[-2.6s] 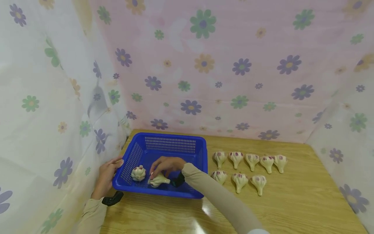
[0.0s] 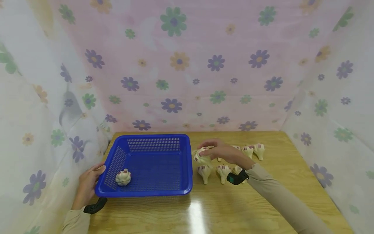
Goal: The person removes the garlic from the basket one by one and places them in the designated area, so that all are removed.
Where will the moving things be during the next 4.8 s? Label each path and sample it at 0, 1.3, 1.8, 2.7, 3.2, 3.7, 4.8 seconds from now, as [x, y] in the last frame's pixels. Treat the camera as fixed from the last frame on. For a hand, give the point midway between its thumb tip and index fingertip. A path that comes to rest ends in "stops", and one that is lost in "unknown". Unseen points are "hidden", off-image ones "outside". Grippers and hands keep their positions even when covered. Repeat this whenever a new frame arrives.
white garlic bulb with purple streaks: [202, 157] [242, 164] [251, 166] [256, 170] stops
right hand: [203, 152] [245, 157] [253, 160] [258, 163] [259, 165] [261, 167] [249, 155]

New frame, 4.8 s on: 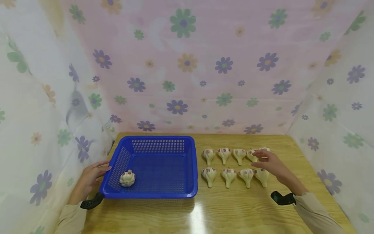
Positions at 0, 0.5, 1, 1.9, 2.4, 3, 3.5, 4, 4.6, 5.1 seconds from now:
knobbly white garlic bulb: [127, 179] [127, 179] [127, 179] [127, 179] [127, 179] [127, 179] [123, 184] [122, 186] [137, 173] [153, 167]
right hand: [256, 159] [224, 155] [191, 157] [159, 163] [146, 169] [131, 174] [124, 180] [122, 181] [137, 169] [153, 163]

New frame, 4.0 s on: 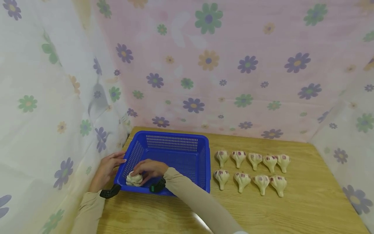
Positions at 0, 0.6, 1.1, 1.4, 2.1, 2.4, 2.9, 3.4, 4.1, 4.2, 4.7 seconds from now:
knobbly white garlic bulb: [134, 179] [150, 168] [165, 164] [173, 162] [189, 158] [196, 157] [212, 159] [230, 160] [251, 166] [253, 167] [269, 175]
right hand: [135, 175] [150, 164] [166, 160] [174, 158] [190, 153] [198, 152] [215, 153] [235, 155] [256, 160] [258, 161] [274, 168]

